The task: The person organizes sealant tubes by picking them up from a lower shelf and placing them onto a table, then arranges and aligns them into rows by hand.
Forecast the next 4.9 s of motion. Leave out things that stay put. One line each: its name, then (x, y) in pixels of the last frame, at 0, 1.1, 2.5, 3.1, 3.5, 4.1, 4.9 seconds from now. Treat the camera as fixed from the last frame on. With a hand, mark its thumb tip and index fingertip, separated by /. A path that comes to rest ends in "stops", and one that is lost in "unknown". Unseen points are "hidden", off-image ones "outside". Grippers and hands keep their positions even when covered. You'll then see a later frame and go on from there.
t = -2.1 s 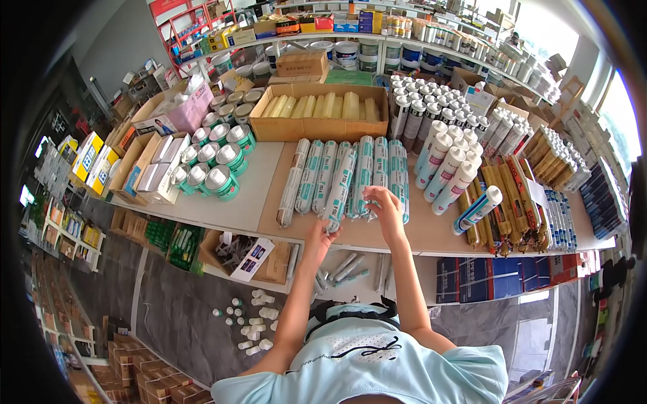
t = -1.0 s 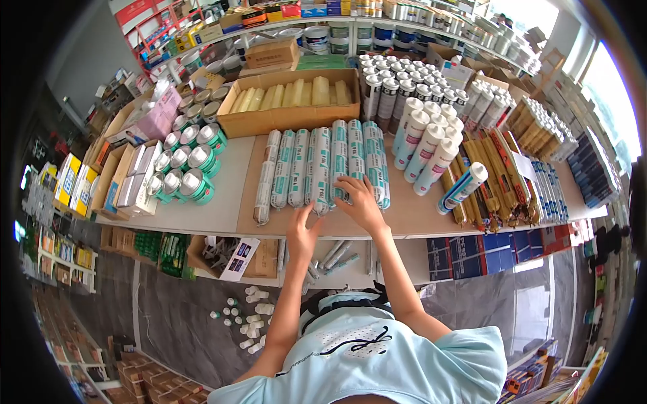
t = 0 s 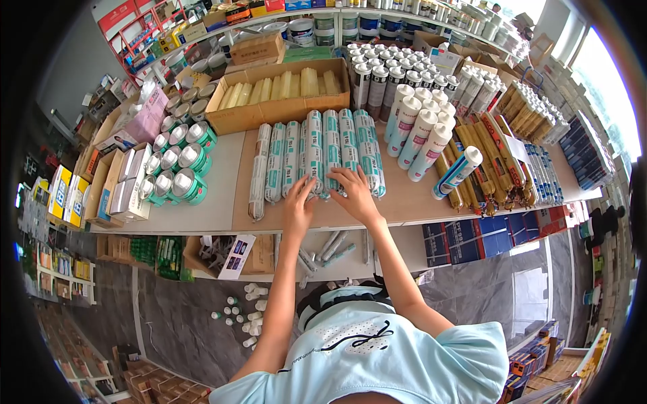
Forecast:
left hand: (314, 197)/(315, 178) (315, 197)/(310, 203) (372, 305)/(370, 294) (379, 321)/(377, 305) (371, 309)/(373, 299) (367, 292)/(369, 285) (369, 266)/(362, 263)
right hand: (333, 191)/(331, 175) (334, 193)/(332, 176) (387, 307)/(390, 295) (398, 318)/(401, 309) (388, 312)/(390, 306) (382, 305)/(385, 301) (378, 283)/(383, 278)

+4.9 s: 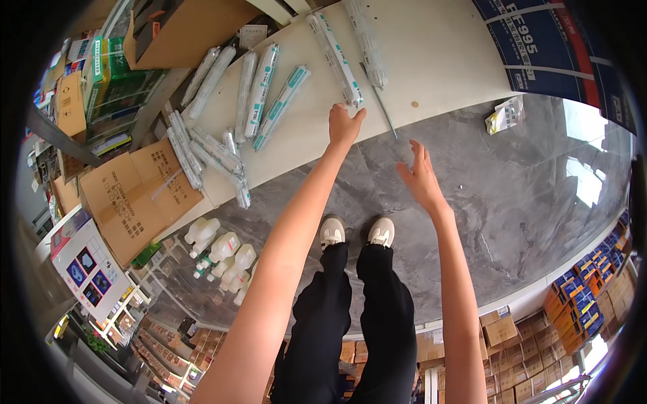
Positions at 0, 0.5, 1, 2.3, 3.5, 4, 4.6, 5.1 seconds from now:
white and teal sealant sausage tube: (336, 60) (335, 71) (319, 265) hidden hidden hidden hidden hidden
left hand: (363, 110)/(345, 106) (344, 106)/(350, 119) (299, 284)/(308, 299) unknown
right hand: (399, 163)/(412, 141) (398, 187)/(412, 165) (357, 242)/(373, 227) unknown

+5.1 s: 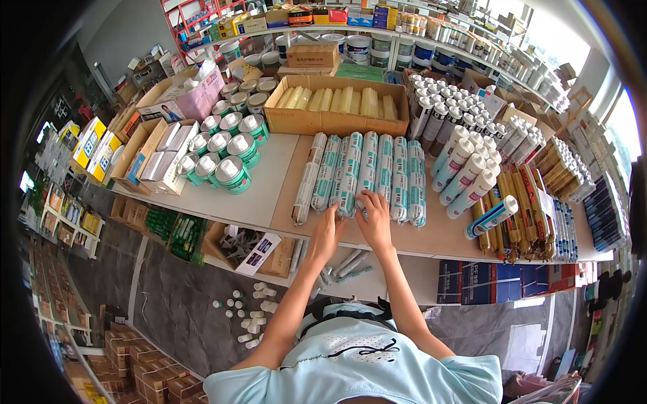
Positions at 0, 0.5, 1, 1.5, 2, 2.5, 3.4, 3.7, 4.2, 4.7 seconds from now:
left hand: (345, 223)/(337, 205) (345, 218)/(342, 195) (346, 218)/(342, 197) (359, 220)/(357, 200) (365, 213)/(358, 212) (333, 264)/(330, 260) (324, 331)/(320, 325) (315, 328)/(311, 320) (310, 312)/(309, 303) (311, 306)/(306, 299)
right hand: (360, 212)/(361, 198) (361, 214)/(361, 198) (360, 215)/(360, 199) (379, 217)/(378, 209) (386, 221)/(384, 216) (383, 262)/(380, 259) (351, 329)/(350, 323) (337, 328)/(335, 323) (318, 312)/(318, 307) unknown

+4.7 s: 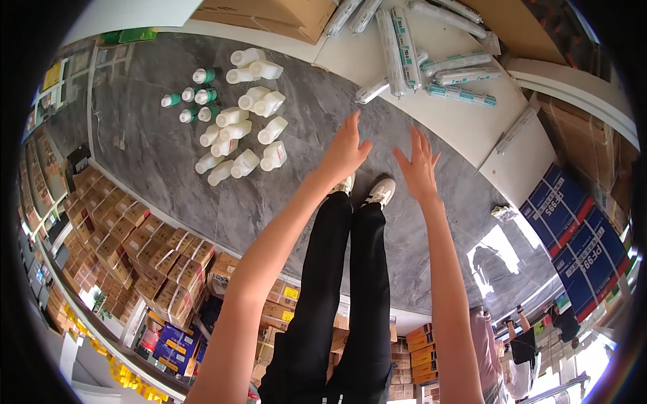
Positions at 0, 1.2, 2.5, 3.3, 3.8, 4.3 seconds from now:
white and teal sealant sausage tube: (389, 53) (390, 46) outside hidden hidden hidden
left hand: (368, 141)/(359, 114) (394, 72)/(395, 82) outside unknown

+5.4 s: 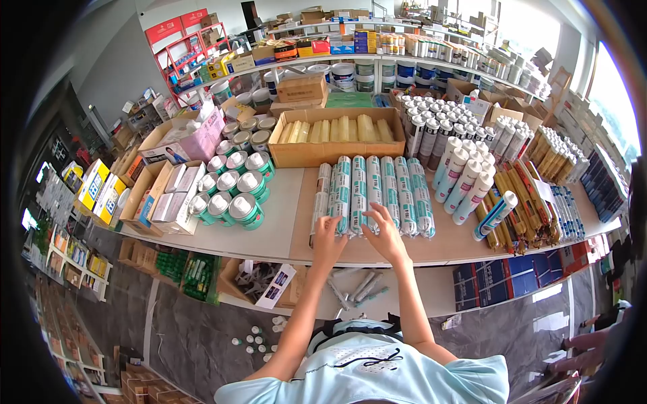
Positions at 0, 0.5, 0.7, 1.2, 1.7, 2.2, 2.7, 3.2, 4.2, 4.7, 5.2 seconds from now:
white and teal sealant sausage tube: (339, 312) (339, 312) (339, 312) (339, 312) (339, 312) (339, 312) (339, 312) (339, 312) (339, 312) (339, 308) (334, 326)
left hand: (345, 235)/(338, 216) (343, 236)/(333, 221) (342, 236)/(333, 220) (344, 252)/(342, 233) (357, 286)/(356, 264) (378, 335)/(374, 319) (349, 354)/(342, 343) (330, 344)/(324, 335) (337, 333)/(331, 326) (336, 323)/(330, 318) (334, 332)/(334, 335)
right hand: (364, 228)/(365, 217) (362, 233)/(372, 217) (361, 234)/(370, 218) (364, 247)/(377, 224) (364, 273)/(381, 248) (375, 320)/(384, 297) (368, 344)/(371, 325) (348, 337)/(347, 325) (348, 327)/(350, 325) (336, 322)/(339, 322) (344, 321)/(347, 328)

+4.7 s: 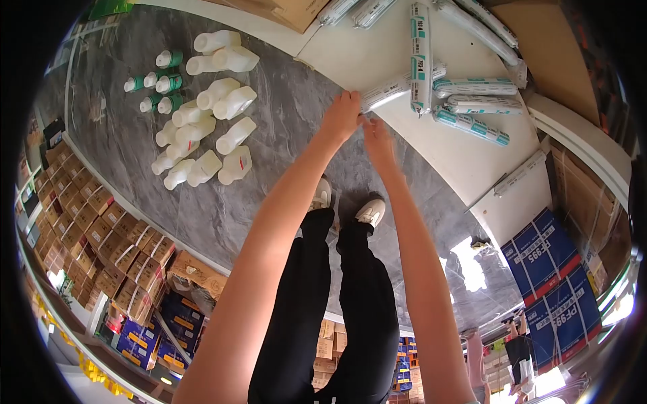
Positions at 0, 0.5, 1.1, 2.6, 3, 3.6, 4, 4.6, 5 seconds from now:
white and teal sealant sausage tube: (396, 89) (360, 149) (314, 316) hidden hidden hidden hidden hidden hidden
left hand: (362, 117)/(355, 96) (350, 173)/(341, 176) (285, 363)/(281, 345) unknown
right hand: (366, 121)/(370, 122) (394, 146)/(380, 157) (348, 250)/(337, 230) unknown

